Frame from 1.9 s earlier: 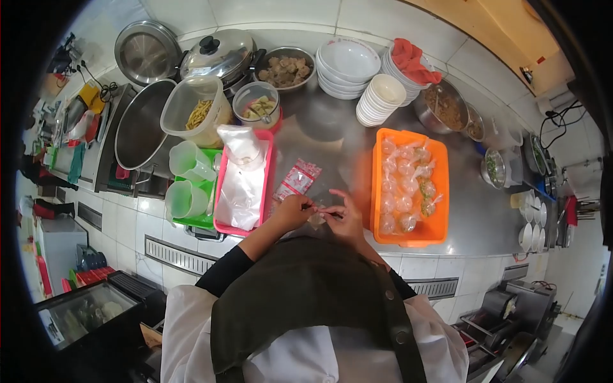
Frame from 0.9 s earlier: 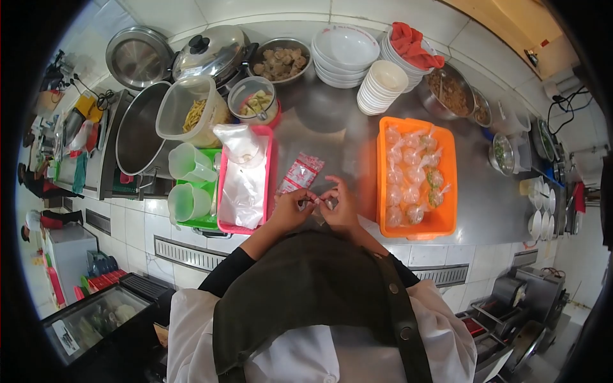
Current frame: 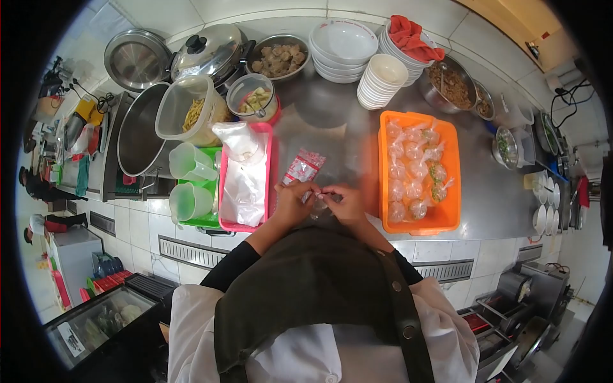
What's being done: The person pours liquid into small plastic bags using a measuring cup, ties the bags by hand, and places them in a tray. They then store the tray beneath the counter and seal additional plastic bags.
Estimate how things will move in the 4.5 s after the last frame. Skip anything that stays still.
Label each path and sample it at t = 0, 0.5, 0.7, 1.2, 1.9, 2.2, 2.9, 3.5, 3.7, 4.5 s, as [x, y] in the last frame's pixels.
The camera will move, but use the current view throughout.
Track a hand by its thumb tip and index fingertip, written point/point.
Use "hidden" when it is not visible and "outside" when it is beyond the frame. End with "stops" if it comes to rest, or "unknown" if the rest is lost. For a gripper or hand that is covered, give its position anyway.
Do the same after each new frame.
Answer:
left hand: [315, 195]/[317, 193] [315, 199]/[316, 195] [313, 198]/[314, 194] [315, 199]/[317, 195] [312, 195]/[315, 188] [317, 193]/[321, 182] [321, 203]/[323, 199] [321, 197]/[320, 193] [320, 206]/[319, 203] [322, 185]/[330, 199]
right hand: [323, 197]/[324, 191] [321, 198]/[324, 194] [320, 199]/[322, 195] [322, 197]/[325, 193] [319, 201]/[321, 193] [322, 199]/[322, 194] [328, 192]/[327, 188] [322, 201]/[306, 182] [331, 205]/[323, 190] [313, 204]/[321, 205]

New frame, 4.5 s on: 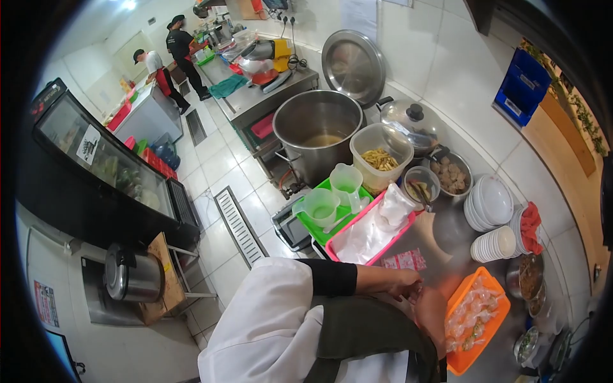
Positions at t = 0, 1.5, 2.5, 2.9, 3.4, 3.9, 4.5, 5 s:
left hand: [425, 284]/[422, 297] [417, 290]/[423, 291] [407, 297]/[406, 294] [411, 292]/[412, 289] stops
right hand: [418, 292]/[419, 296] [425, 286]/[421, 279] [413, 300]/[414, 297] [419, 297]/[422, 290] [414, 295]/[428, 285] [418, 290]/[432, 281] [414, 288]/[417, 289] [414, 291]/[416, 291]

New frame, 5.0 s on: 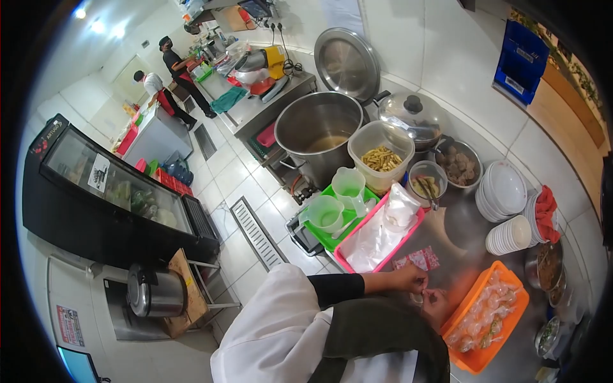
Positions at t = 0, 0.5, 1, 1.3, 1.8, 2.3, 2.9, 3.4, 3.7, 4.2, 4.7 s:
left hand: [421, 292]/[421, 288] [423, 291]/[425, 288] [424, 290]/[428, 285] [424, 291]/[426, 288] [426, 290]/[426, 289] [429, 289]/[428, 288] [430, 289]/[429, 288] [429, 296]/[428, 294] [431, 296]/[429, 290] [428, 305]/[427, 303] [437, 305]/[432, 305]

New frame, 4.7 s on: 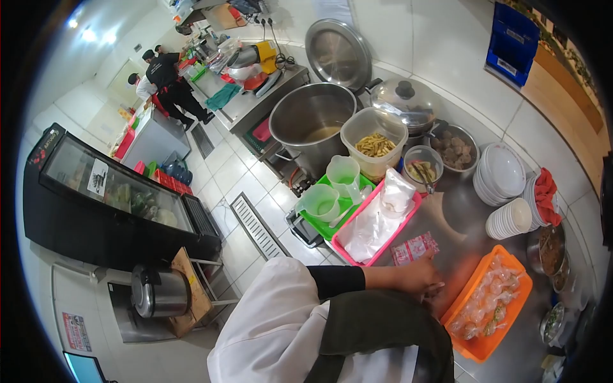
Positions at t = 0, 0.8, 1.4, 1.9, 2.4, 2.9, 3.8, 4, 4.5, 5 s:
small filled clear plastic bag: hidden [506, 342] [483, 341] [484, 341] [446, 373] outside outside outside outside [435, 371]
orange plastic tray: [487, 303] [487, 303] [487, 303] [484, 304] [460, 334] outside outside outside [415, 377] [437, 352]
left hand: [437, 289]/[431, 289] [431, 288]/[430, 288] [429, 288]/[428, 287] [466, 309]/[462, 308] [456, 322]/[449, 327] outside outside outside [405, 373]/[405, 369] [428, 346]/[431, 343]
right hand: [428, 285]/[434, 278] [513, 344]/[514, 346] [500, 345]/[506, 343] [511, 324]/[507, 323] [469, 368]/[473, 362] outside outside outside outside [450, 369]/[454, 365]

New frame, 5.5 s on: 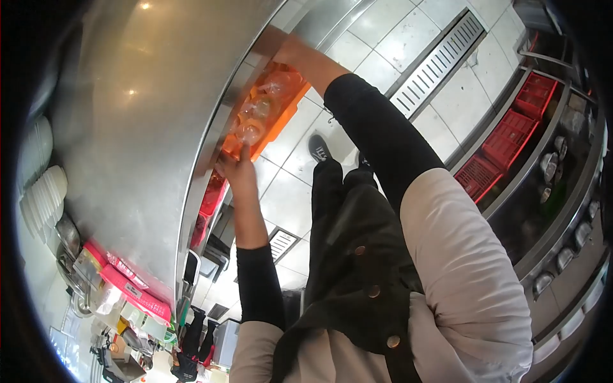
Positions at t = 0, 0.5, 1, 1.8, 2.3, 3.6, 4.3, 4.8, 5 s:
red and white packet of plastic bags: [126, 270] [126, 270] [126, 270] [128, 278] [106, 304] [120, 323] [124, 328] [132, 313] [136, 310]
empty clear plastic bag: hidden hidden hidden hidden hidden [85, 361] [72, 265] [90, 228] [90, 228]
empty clear plastic bag: hidden hidden hidden hidden hidden [113, 332] [140, 352] [185, 382] [191, 382]
left hand: [246, 143]/[215, 138] [330, 223]/[292, 209] [284, 318]/[263, 317] [157, 350]/[138, 346] [118, 316]/[103, 316] [111, 335]/[105, 324] [138, 353]/[135, 348] outside/[181, 378] outside/[187, 379]
right hand: [247, 52]/[245, 42] [315, 63]/[318, 45] [406, 220]/[410, 215] [112, 286]/[108, 284] [100, 330]/[99, 327] unknown

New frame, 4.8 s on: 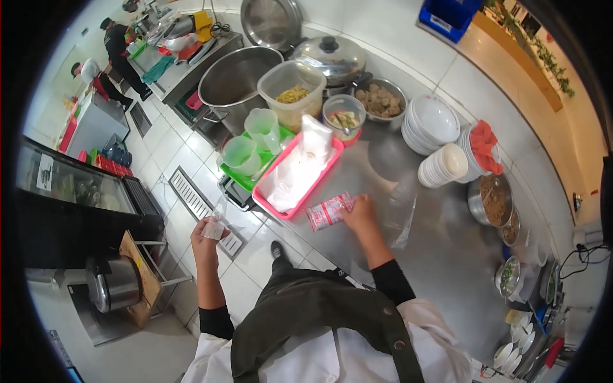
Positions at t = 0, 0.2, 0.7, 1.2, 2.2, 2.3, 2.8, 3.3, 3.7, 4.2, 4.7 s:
red and white packet of plastic bags: [329, 212] [324, 212] [272, 158] [293, 148] [308, 142] stops
empty clear plastic bag: [215, 226] [192, 215] [164, 195] [164, 201] [173, 156] [171, 148] [166, 127] [171, 107] [176, 107] [176, 105] [170, 107]
translucent plastic measuring cup: [241, 156] [241, 156] [241, 156] [241, 156] [241, 156] [242, 152] [225, 142] [242, 70] [269, 94] [256, 103] [229, 71]
left hand: [212, 220]/[217, 219] [188, 206]/[194, 207] [162, 187]/[168, 189] [162, 192]/[166, 193] [166, 138]/[173, 142] [165, 134]/[172, 138] [164, 120]/[169, 124] [171, 102]/[173, 108] [173, 106]/[176, 109] [174, 103]/[175, 107] [169, 104]/[171, 106]
right hand: [349, 209]/[357, 200] [337, 208]/[344, 206] [302, 166]/[291, 152] [300, 146]/[298, 139] [215, 158]/[218, 157] [215, 155]/[216, 153] [191, 149]/[195, 148] [230, 70]/[232, 69] [255, 94]/[258, 95] [253, 99]/[253, 101] [220, 67]/[219, 68]

